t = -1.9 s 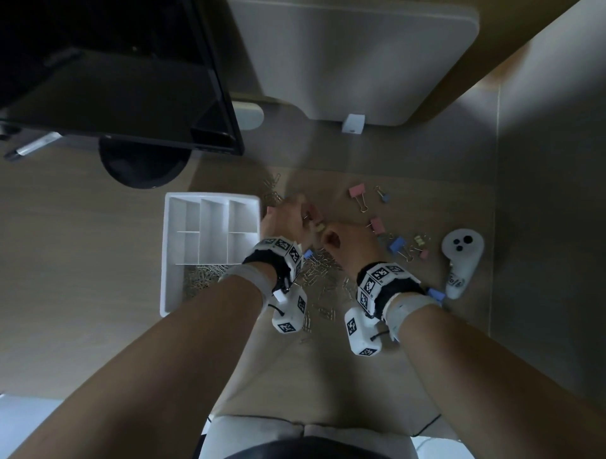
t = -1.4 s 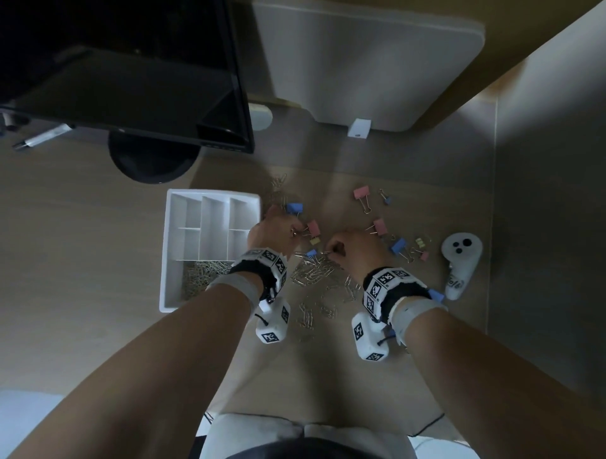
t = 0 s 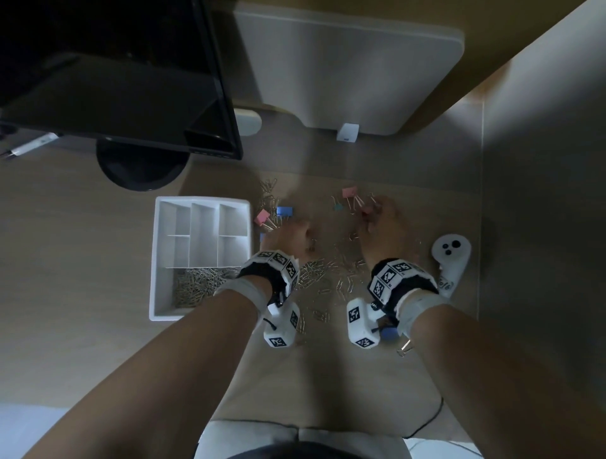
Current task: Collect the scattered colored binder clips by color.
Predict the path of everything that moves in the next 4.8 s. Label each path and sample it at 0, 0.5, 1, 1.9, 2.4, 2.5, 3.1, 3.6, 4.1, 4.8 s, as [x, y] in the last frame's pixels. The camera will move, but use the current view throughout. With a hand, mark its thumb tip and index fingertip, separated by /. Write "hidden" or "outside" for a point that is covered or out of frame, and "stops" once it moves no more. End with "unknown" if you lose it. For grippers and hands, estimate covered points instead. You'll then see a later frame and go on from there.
white divided tray: [201, 256] [201, 256] [201, 256] [201, 256] [201, 256] [201, 256] [181, 259] stops
large blue binder clip: [284, 211] [284, 211] [284, 211] [284, 211] [284, 211] [284, 211] [284, 211] [287, 221] [293, 223] hidden
small yellow binder clip: [315, 245] [324, 250] [343, 229] [364, 205] stops
small blue binder clip: [303, 258] [303, 258] [303, 258] [317, 239] [326, 228] [348, 217] hidden hidden hidden hidden
left hand: [318, 254]/[311, 241] [316, 242]/[317, 240] [294, 253]/[291, 242] [311, 239]/[302, 239] [277, 230]/[274, 215] [274, 232]/[271, 207] [269, 227]/[253, 203] [264, 221]/[261, 214] [250, 223]/[247, 225] [269, 234]/[256, 231]
right hand: [363, 217]/[375, 203] [358, 239]/[364, 224] [329, 240]/[325, 237] [309, 248]/[322, 255] [328, 228]/[333, 238] [348, 218]/[349, 227] [297, 220]/[291, 201] [293, 230]/[281, 216] [286, 228]/[289, 217] [307, 222]/[310, 240]

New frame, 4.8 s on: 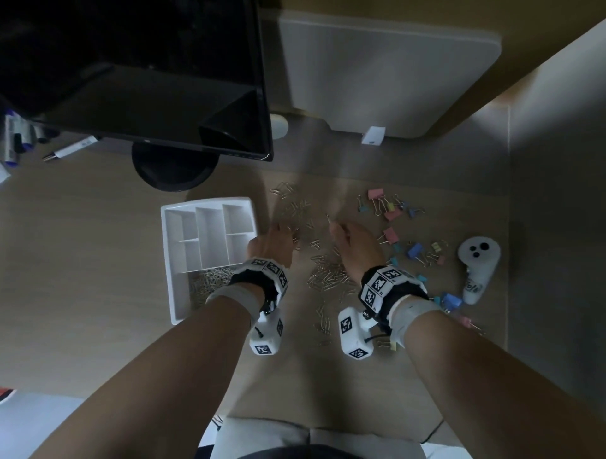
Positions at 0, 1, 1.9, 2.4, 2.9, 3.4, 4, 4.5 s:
large blue binder clip: [415, 251] [415, 251] [430, 239] [435, 231] stops
bunch of silver paper clips: [328, 275] [328, 275] [328, 275] [328, 275] [328, 275] [348, 280] [356, 290] [330, 268]
left hand: [296, 234]/[283, 232] [401, 213]/[386, 206] [359, 260]/[358, 239] [359, 262]/[360, 247] [348, 265]/[351, 251] [336, 280]/[357, 256] [352, 292]/[374, 275] [354, 313]/[375, 287]
right hand: [335, 223]/[336, 240] [442, 220]/[433, 239] [409, 261]/[399, 257] [409, 255]/[402, 253] [394, 268]/[392, 258] [378, 270]/[371, 262] [418, 311]/[428, 283] [416, 323]/[424, 304]

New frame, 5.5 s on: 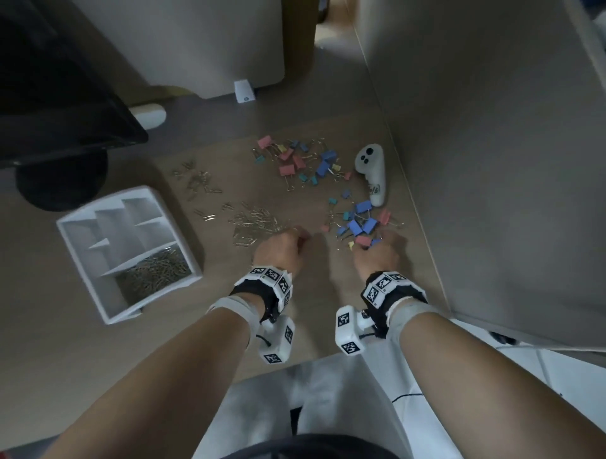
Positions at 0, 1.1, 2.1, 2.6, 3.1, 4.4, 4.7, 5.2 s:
white divided tray: [130, 254] [130, 254] [130, 254] [130, 254] [130, 254] [137, 260] [137, 261] [145, 259]
small yellow binder clip: [352, 245] [335, 241] stops
large pink binder clip: [364, 241] [345, 236] stops
large blue binder clip: [375, 241] [362, 240] stops
bunch of silver paper clips: [254, 223] [254, 223] [254, 223] [254, 223] [236, 228] hidden hidden [208, 222]
left hand: [311, 240]/[312, 236] [179, 270]/[196, 256] [226, 251]/[233, 251] [210, 258]/[213, 259] [206, 238]/[216, 241] [93, 216]/[42, 212] [92, 224]/[40, 219] [104, 226]/[43, 219]
right hand: [362, 243]/[376, 243] [254, 284]/[252, 298] [292, 234]/[302, 224] [280, 249]/[290, 258] [264, 220]/[268, 227] [182, 195]/[172, 165] [181, 210]/[182, 179] [185, 198]/[187, 156]

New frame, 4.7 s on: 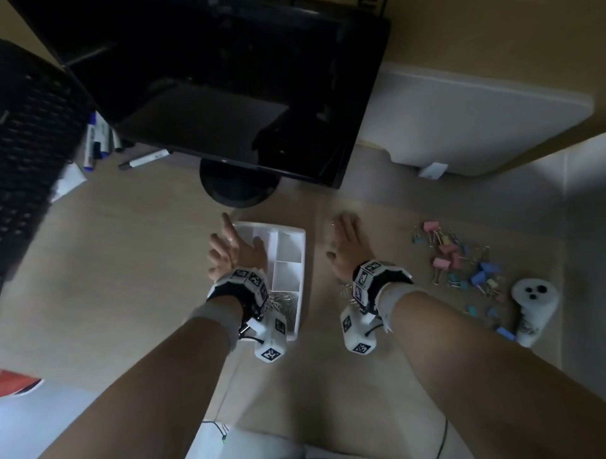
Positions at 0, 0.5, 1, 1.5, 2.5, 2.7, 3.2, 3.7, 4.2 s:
white divided tray: [264, 278] [270, 279] [266, 277] [276, 279] [279, 260] stops
bunch of silver paper clips: hidden [345, 277] [342, 270] [350, 295] [355, 290] [355, 290] [351, 293] stops
left hand: [256, 239]/[221, 217] [263, 244]/[223, 219] [257, 256]/[213, 241] [231, 301]/[234, 294] [239, 277]/[239, 265] [248, 276]/[247, 277] [259, 290]/[254, 293] [249, 293]/[247, 292] [255, 293]/[247, 292]
right hand: [325, 253]/[335, 223] [336, 247]/[354, 208] [338, 290]/[347, 255] [337, 265]/[351, 229] [343, 308]/[381, 268] [336, 305]/[391, 285] [350, 299]/[367, 288] [362, 302]/[357, 292] [285, 304]/[291, 293]

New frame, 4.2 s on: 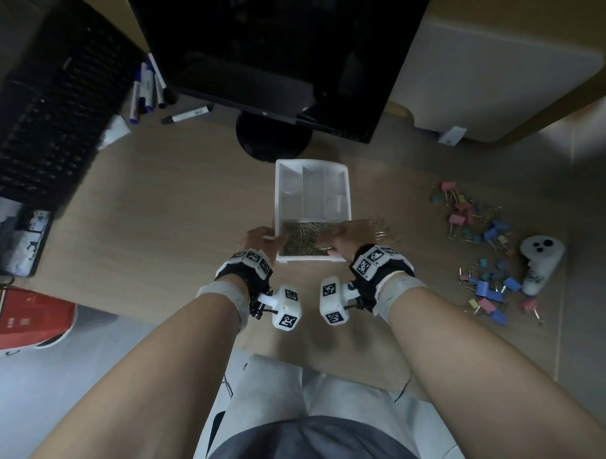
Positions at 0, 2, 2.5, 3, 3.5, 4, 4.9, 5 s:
white divided tray: [312, 210] [288, 213] [288, 213] [290, 212] [293, 212] [294, 213] [273, 212] [273, 211]
bunch of silver paper clips: [379, 230] [379, 230] [370, 239] [369, 223] [357, 239] [363, 220] [342, 237] [341, 234]
left hand: [289, 232]/[280, 233] [244, 216]/[239, 215] [244, 218]/[239, 218] [246, 217]/[240, 221] [252, 219]/[246, 222] [257, 222]/[251, 225] [233, 226]/[229, 232] [232, 227]/[229, 232]
right hand: [317, 241]/[321, 234] [337, 259]/[331, 260] [369, 261]/[404, 276] [348, 226]/[376, 222] [356, 238]/[355, 236] [307, 238]/[311, 232] [348, 230]/[377, 208] [338, 238]/[364, 216]

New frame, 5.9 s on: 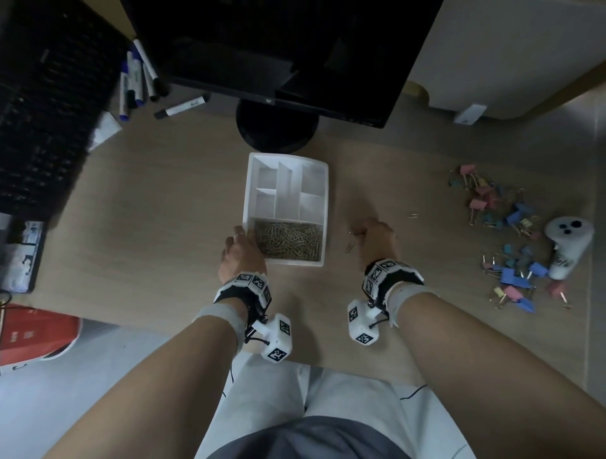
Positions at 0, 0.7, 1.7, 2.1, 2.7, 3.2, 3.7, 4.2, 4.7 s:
bunch of silver paper clips: [353, 238] [378, 243] [358, 240] [354, 237] [352, 236] [347, 244] [356, 236] [349, 244] [349, 243]
left hand: [248, 229]/[239, 230] [250, 238]/[237, 222] [250, 228]/[239, 223] [251, 228]/[237, 221] [238, 227]/[230, 223] [255, 232]/[228, 229] [331, 264]/[326, 265] [336, 264]/[326, 255] [343, 259]/[337, 250]
right hand: [361, 236]/[355, 232] [301, 226]/[302, 225] [348, 254]/[359, 256] [351, 252]/[354, 254] [375, 231]/[380, 220] [358, 245]/[368, 222] [375, 232]/[369, 225] [370, 221]/[361, 211] [377, 231]/[367, 232]

